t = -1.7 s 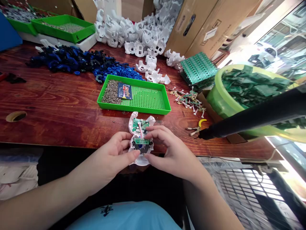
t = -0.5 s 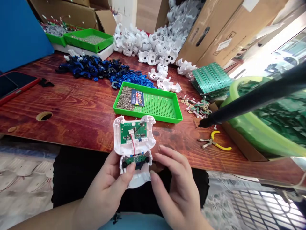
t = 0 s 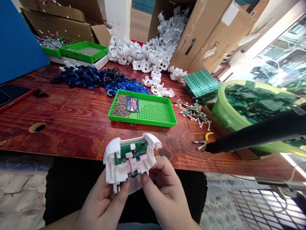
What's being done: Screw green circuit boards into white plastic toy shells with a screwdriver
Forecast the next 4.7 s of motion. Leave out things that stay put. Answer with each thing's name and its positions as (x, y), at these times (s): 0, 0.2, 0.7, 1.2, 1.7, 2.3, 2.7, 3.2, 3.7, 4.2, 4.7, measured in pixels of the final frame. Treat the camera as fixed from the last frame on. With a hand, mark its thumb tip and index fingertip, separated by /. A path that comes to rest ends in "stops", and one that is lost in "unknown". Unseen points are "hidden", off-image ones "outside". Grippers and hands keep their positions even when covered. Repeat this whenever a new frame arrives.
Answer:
white plastic toy shell: (131, 163) (130, 162) (134, 159) (136, 160) (140, 159) (145, 163) (143, 162) (145, 165) (143, 166) (144, 164) (138, 160)
small green circuit board with black mount: (133, 174) (133, 175) (133, 171) (135, 171) (138, 171) (145, 174) (142, 169) (145, 175) (143, 176) (138, 179) (137, 175)
left hand: (129, 176)/(130, 156) (130, 176)/(131, 158) (135, 169)/(133, 153) (136, 172)/(141, 160) (137, 181)/(142, 158) (132, 183)/(145, 166) (142, 170)/(145, 156) (142, 207)/(147, 159) (143, 204)/(145, 158) (133, 198)/(144, 162) (139, 192)/(136, 157)
right hand: (144, 174)/(146, 173) (144, 176)/(147, 179) (141, 176)/(147, 173) (143, 175)/(149, 175) (138, 177)/(143, 163) (136, 186)/(142, 161) (162, 184)/(171, 166) (142, 192)/(144, 191) (140, 193)/(140, 195) (140, 194)/(136, 193) (141, 189)/(137, 188)

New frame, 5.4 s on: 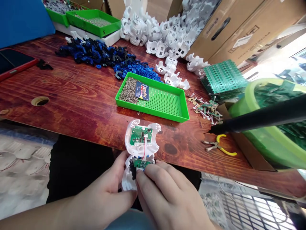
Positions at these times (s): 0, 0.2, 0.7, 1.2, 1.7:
small green circuit board with black mount: (142, 164) (142, 162) (139, 162) (134, 165) (139, 163)
left hand: (144, 184)/(143, 147) (142, 182)/(142, 145) (137, 188)/(142, 145) (139, 173)/(141, 143) (135, 166)/(141, 145)
right hand: (146, 182)/(138, 174) (148, 180)/(138, 174) (143, 182)/(135, 172) (137, 181)/(131, 173) (162, 167)/(163, 153)

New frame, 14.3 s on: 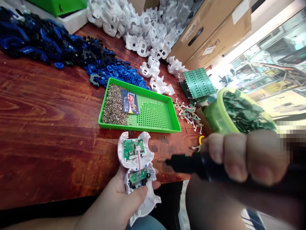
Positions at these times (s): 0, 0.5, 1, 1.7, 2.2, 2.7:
black electric screwdriver: hidden (207, 55) (205, 57) (209, 73) hidden hidden

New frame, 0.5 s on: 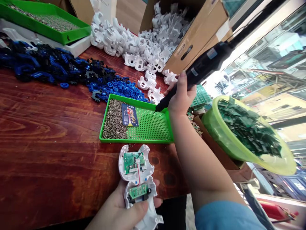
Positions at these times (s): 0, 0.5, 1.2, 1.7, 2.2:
small green circuit board with black mount: (139, 193) (139, 191) (140, 195) (142, 196) (142, 198)
black electric screwdriver: (196, 73) (195, 76) (196, 94) hidden hidden

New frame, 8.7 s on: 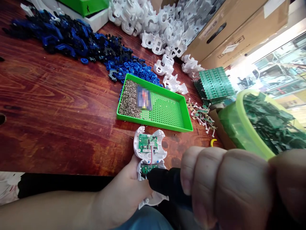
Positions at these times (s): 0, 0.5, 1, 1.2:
white plastic toy shell: (151, 160) (154, 182) (181, 222) (196, 225)
small green circuit board with black mount: (148, 169) (150, 189) outside outside
black electric screwdriver: hidden (283, 189) outside outside
left hand: (165, 182)/(158, 144) (162, 208)/(162, 179) outside/(188, 212) outside/(189, 191)

